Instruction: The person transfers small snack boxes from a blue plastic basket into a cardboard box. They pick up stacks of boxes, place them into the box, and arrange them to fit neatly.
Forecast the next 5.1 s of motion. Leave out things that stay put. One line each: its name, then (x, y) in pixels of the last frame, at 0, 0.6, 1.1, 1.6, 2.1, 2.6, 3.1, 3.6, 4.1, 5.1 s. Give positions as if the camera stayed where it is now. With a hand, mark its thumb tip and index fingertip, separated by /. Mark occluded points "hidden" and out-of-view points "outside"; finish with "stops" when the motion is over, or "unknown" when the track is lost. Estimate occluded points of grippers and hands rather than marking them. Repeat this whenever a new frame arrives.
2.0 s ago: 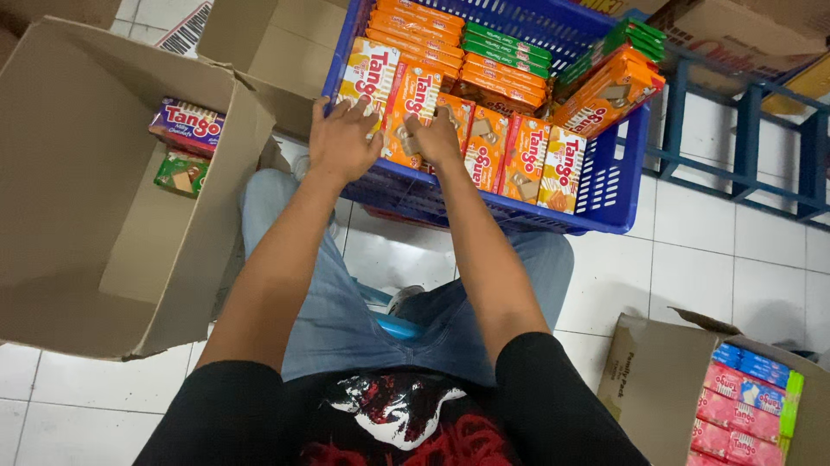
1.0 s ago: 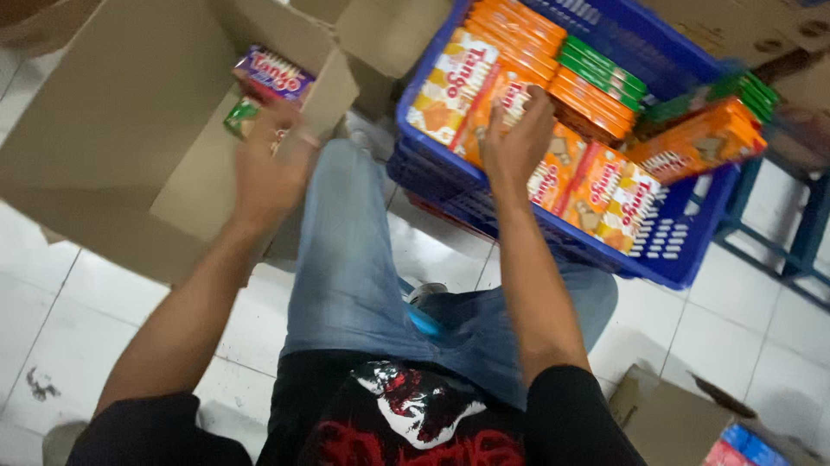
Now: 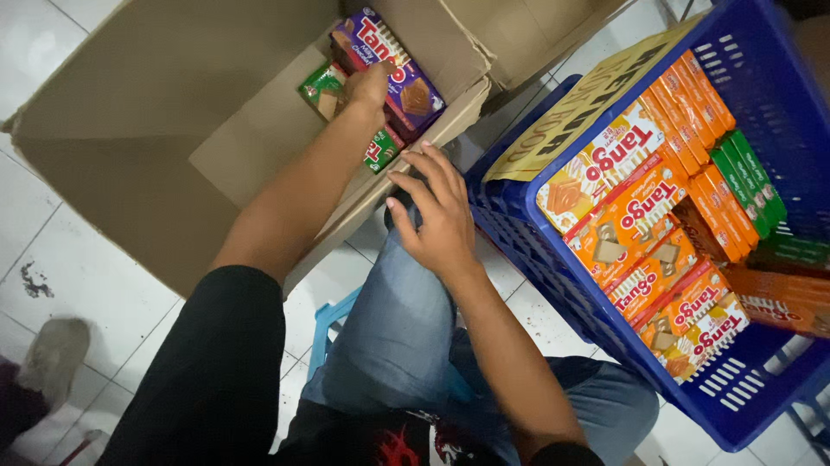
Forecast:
purple Tango wafer stack: (389, 71) (348, 64) (423, 62) (730, 285) (642, 243) (653, 259) (659, 259) (671, 265) (650, 256) (650, 256)
left hand: (396, 68)/(385, 81) (355, 57)/(331, 62) (422, 85)/(377, 40) (683, 315)/(706, 253) (619, 280)/(627, 239) (615, 286)/(635, 229) (623, 285)/(641, 228) (621, 279)/(644, 227) (587, 304)/(612, 291) (359, 112)/(349, 113)
right hand: (391, 196)/(390, 176) (390, 200)/(387, 179) (532, 227)/(554, 172) (757, 307)/(748, 278) (645, 255)/(654, 251) (624, 277)/(659, 263) (630, 281)/(672, 269) (641, 286)/(689, 273) (655, 268)/(679, 259) (354, 167)/(351, 163)

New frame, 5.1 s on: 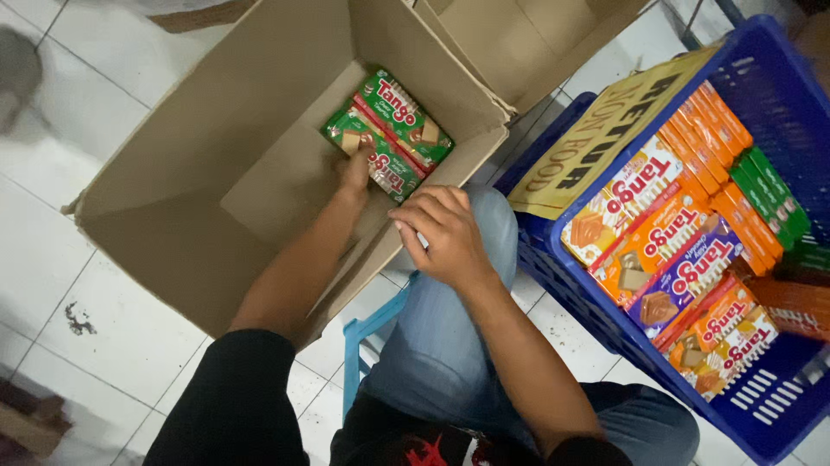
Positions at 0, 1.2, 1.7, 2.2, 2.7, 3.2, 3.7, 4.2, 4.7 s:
green Tango wafer stack: (372, 153) (508, 133) (807, 341) (684, 297) (702, 306) (699, 298) (699, 306) stops
left hand: (384, 150)/(374, 150) (490, 242)/(475, 153) (740, 371)/(792, 316) (657, 321)/(683, 275) (673, 324)/(691, 265) (659, 335)/(694, 268) (664, 342)/(694, 269) (629, 342)/(655, 328) (343, 133)/(343, 123)
right hand: (396, 222)/(392, 217) (489, 238)/(570, 176) (795, 381)/outside (707, 310)/(705, 308) (717, 320)/(744, 314) (649, 334)/(742, 310) (694, 305)/(741, 296) (744, 325)/(798, 319) (432, 271)/(436, 236)

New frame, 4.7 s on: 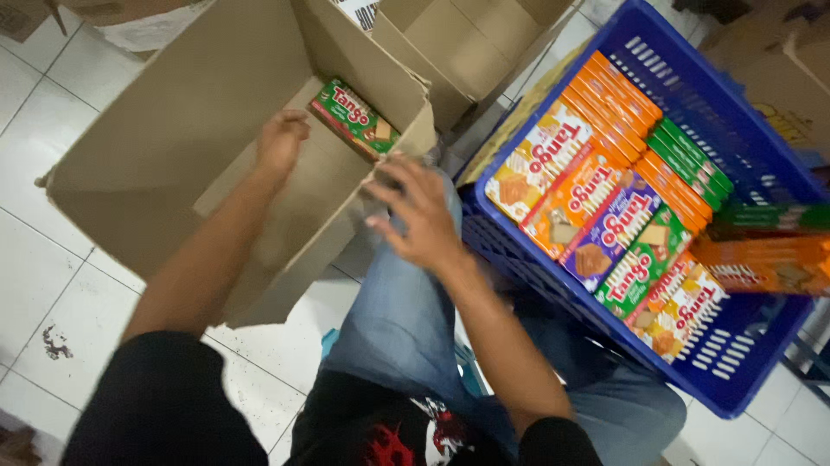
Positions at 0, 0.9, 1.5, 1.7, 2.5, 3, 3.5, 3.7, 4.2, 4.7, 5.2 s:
green Tango wafer stack: (355, 119) (357, 123) (299, 94) (332, 90) (701, 283) (654, 274) (650, 276) (654, 277) (658, 281) (652, 277) (680, 293)
left hand: (302, 124)/(303, 118) (361, 122)/(343, 135) (318, 112)/(279, 100) (351, 133)/(316, 99) (629, 319)/(628, 298) (631, 319)/(638, 290) (627, 317)/(637, 276) (628, 317)/(638, 275) (628, 310)/(641, 274) (615, 302)/(625, 269) (563, 315)/(578, 294)
right hand: (371, 216)/(371, 182) (344, 193)/(338, 174) (376, 200)/(376, 174) (424, 222)/(442, 177) (746, 303)/(756, 298) (670, 277)/(698, 284) (674, 284)/(715, 286) (677, 285)/(730, 287) (666, 284)/(722, 278) (657, 277)/(706, 270) (719, 308)/(751, 308)

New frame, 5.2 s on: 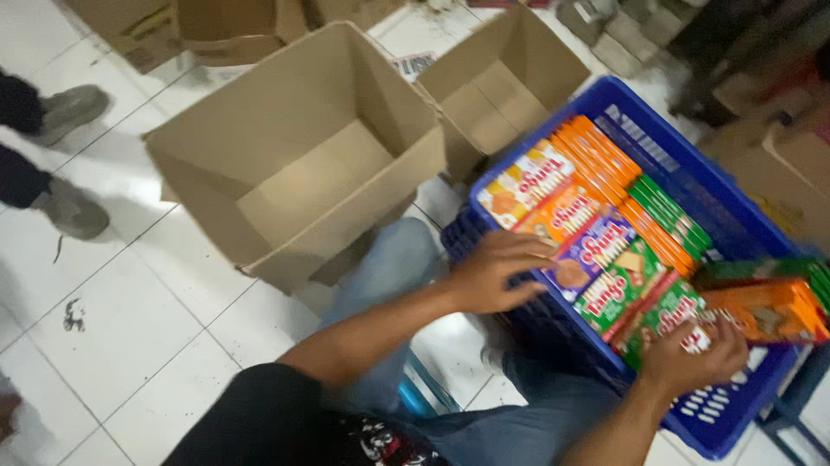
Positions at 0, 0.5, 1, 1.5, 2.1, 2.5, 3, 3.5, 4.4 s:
large open cardboard box: (298, 155) (315, 160) (238, 202) (121, 295) (169, 281) (170, 291) (129, 320) (171, 274) (178, 268)
left hand: (538, 286)/(551, 267) (233, 237)/(231, 239) (234, 318)/(219, 298) (232, 348)/(226, 341) (269, 327)/(274, 326) (245, 352)/(246, 345) (232, 349)/(235, 346) (272, 318)/(281, 318) (276, 327)/(262, 311)
right hand: (689, 318)/(716, 316) (334, 214)/(377, 214) (280, 231)/(302, 198) (224, 273)/(211, 233) (257, 299)/(257, 277) (267, 297)/(272, 278) (265, 302)/(270, 281) (238, 299)/(238, 279) (345, 236)/(352, 210)

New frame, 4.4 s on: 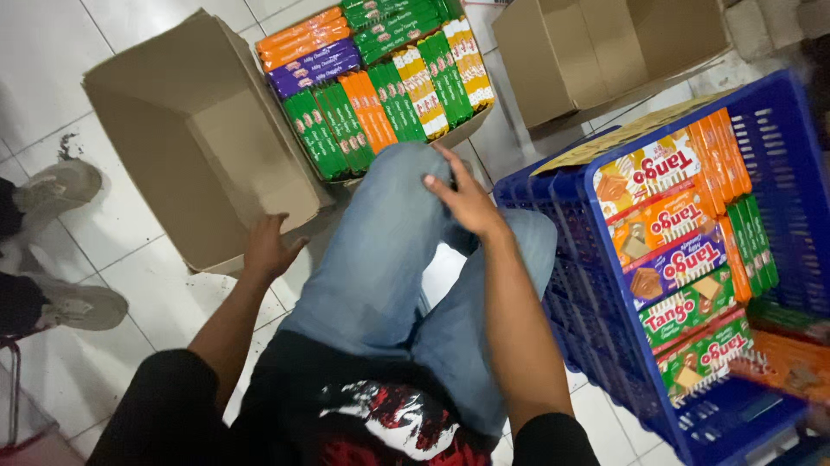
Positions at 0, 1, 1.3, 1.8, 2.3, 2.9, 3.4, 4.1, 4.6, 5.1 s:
large open cardboard box: (205, 145) (207, 116) stops
cardboard box of assorted wafers: (376, 88) (376, 88) (376, 88) (376, 88) (376, 88) (363, 106) (387, 92) (380, 100) stops
yellow and white Tango wafer stack: (468, 62) (468, 62) (468, 62) (468, 62) (468, 62) (468, 62) (468, 62) (475, 45) (477, 43) (517, 53)
left hand: (300, 237)/(286, 215) (337, 184)/(338, 171) (351, 164)/(348, 120) (349, 176)/(345, 130) (346, 176)/(345, 131) (347, 180)/(348, 132) (355, 173)/(360, 136) (359, 178)/(356, 139) (366, 181)/(359, 140) (408, 121)/(402, 96)
right hand: (422, 176)/(432, 143) (402, 145)/(397, 131) (428, 128)/(448, 125) (438, 132)/(459, 131) (419, 143)/(436, 148) (429, 176)/(430, 180) (468, 117)/(483, 113) (476, 80)/(485, 51) (473, 66)/(499, 31) (501, 96)/(543, 74)

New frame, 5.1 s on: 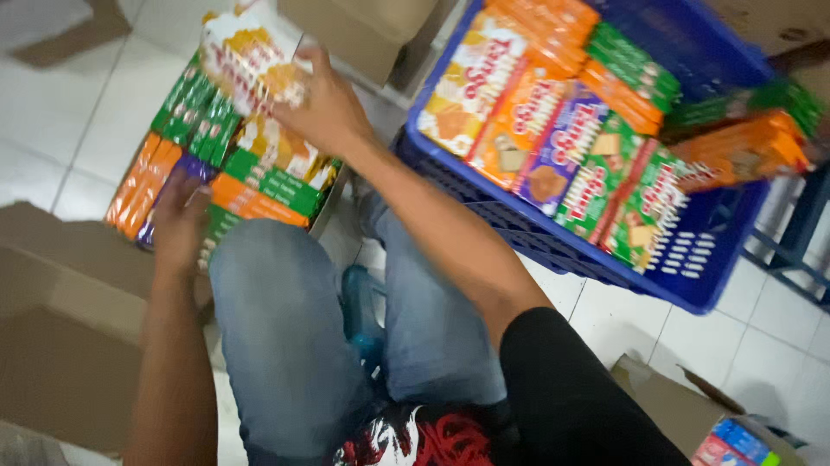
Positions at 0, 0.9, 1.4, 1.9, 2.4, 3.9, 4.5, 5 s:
yellow and white Tango wafer stack: (253, 58) outside outside outside outside stops
green Tango wafer stack with yellow ends: (275, 183) (275, 183) (275, 183) (275, 183) (275, 183) (286, 112) (263, 105) (376, 27)
left hand: (215, 190)/(200, 167) (514, 147)/(508, 104) (505, 143)/(500, 105) (502, 142)/(500, 104) (508, 140)/(502, 115) (292, 171)/(298, 164) (288, 165)/(283, 165) (385, 90)/(379, 58)
right hand: (273, 108)/(299, 57) (609, 31)/outside outside outside (507, 24)/outside (286, 130)/(285, 99) (268, 129)/(281, 86) (428, 107)/(470, 29)

